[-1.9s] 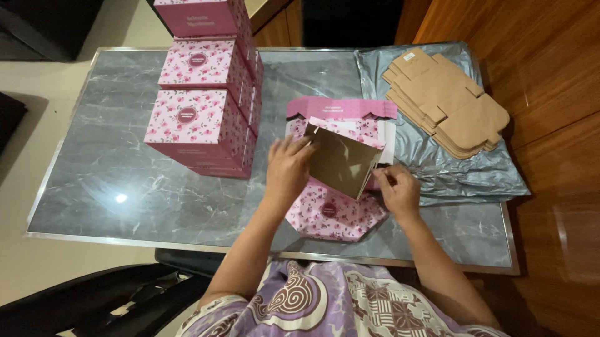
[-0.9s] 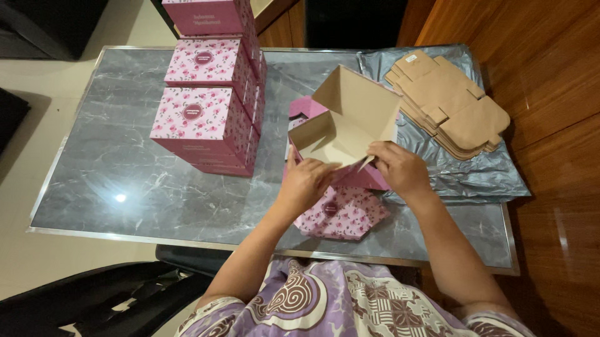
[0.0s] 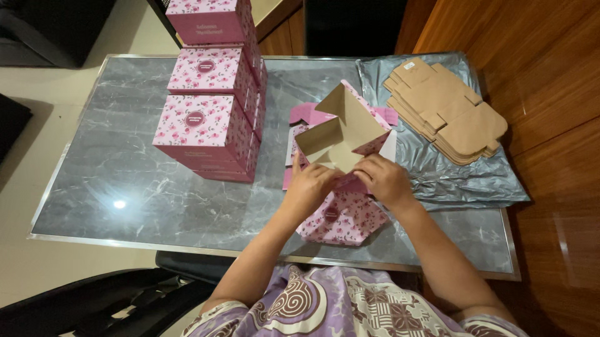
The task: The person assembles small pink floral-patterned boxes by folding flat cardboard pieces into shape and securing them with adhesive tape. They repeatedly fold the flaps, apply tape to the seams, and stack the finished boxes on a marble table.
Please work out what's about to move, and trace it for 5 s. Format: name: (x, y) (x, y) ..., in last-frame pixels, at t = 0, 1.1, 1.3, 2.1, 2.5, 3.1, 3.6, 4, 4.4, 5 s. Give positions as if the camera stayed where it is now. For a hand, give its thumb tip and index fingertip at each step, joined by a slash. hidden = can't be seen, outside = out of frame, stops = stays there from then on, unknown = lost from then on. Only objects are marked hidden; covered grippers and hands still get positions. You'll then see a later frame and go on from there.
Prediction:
pink floral cardboard box: (341, 140) (333, 148) (329, 149) (319, 160) (319, 159) (328, 165) (327, 165) (346, 144) (357, 165) (343, 169)
left hand: (335, 183)/(339, 175) (350, 180)/(352, 171) (354, 195)/(353, 181) (328, 196)/(343, 174) (331, 192)/(333, 169) (324, 197)/(327, 192) (321, 181)/(323, 178) (327, 176)/(327, 172) (321, 184)/(330, 181) (305, 189)/(311, 194)
right hand: (355, 173)/(357, 167) (360, 189)/(353, 171) (369, 181)/(355, 171) (355, 183)/(348, 177) (356, 175)/(352, 175) (352, 184)/(328, 176) (346, 185)/(329, 178) (358, 171)/(362, 140) (381, 168)/(393, 132) (368, 192)/(363, 160)

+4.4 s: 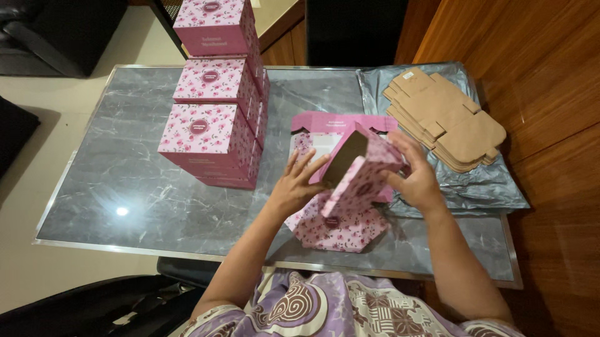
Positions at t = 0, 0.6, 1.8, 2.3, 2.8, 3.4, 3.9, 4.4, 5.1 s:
pink floral cardboard box: (356, 171) (343, 175) (344, 178) (342, 179) (346, 176) (344, 174) (352, 174) (359, 174) (358, 181)
left hand: (321, 190)/(330, 187) (305, 194)/(310, 199) (346, 182)/(348, 153) (347, 182)/(349, 153) (344, 180)/(352, 153) (330, 170)/(330, 143) (333, 177)/(320, 146) (346, 182)/(323, 146) (343, 191)/(334, 155)
right hand: (379, 174)/(391, 139) (367, 198)/(362, 166) (356, 206)/(342, 182) (352, 205)/(346, 181) (350, 197)/(370, 149) (368, 181)/(382, 146) (391, 161)/(378, 145) (395, 169)/(383, 144) (397, 161)/(383, 148)

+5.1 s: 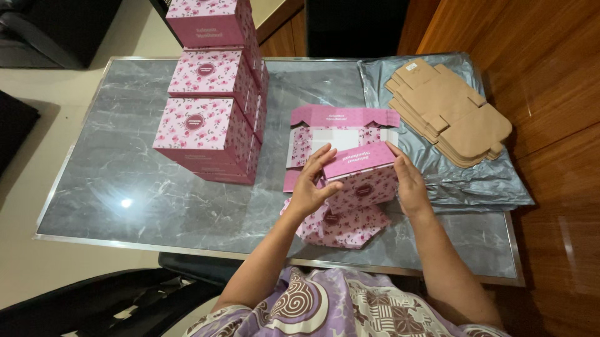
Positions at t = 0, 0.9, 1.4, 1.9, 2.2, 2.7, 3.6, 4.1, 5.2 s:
pink floral cardboard box: (360, 177) (360, 186) (350, 189) (356, 197) (357, 194) (359, 190) (335, 192) (340, 180) (340, 177)
left hand: (345, 188)/(335, 151) (349, 228)/(351, 156) (342, 224)/(342, 156) (346, 235)/(355, 156) (347, 231)/(358, 156) (344, 229)/(350, 152) (331, 209)/(312, 154) (319, 193)/(302, 157) (307, 172)/(303, 150)
right hand: (400, 157)/(385, 143) (391, 156)/(378, 148) (361, 187)/(360, 168) (357, 184)/(367, 186) (369, 178)/(384, 189) (370, 188)/(394, 188) (351, 177)/(355, 156) (367, 183)/(369, 170) (369, 182)/(374, 177)

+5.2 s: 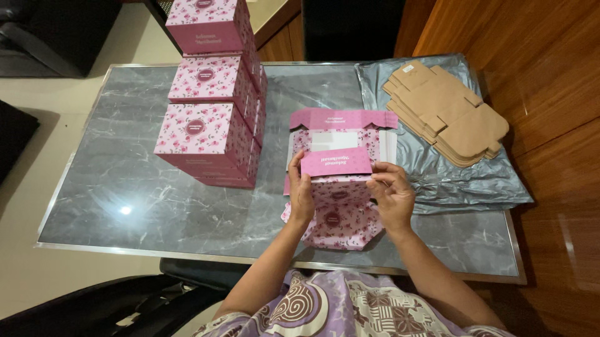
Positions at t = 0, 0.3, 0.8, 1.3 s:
left hand: (307, 173)/(302, 152) (308, 176)/(303, 154) (310, 185)/(307, 159) (313, 192)/(306, 164)

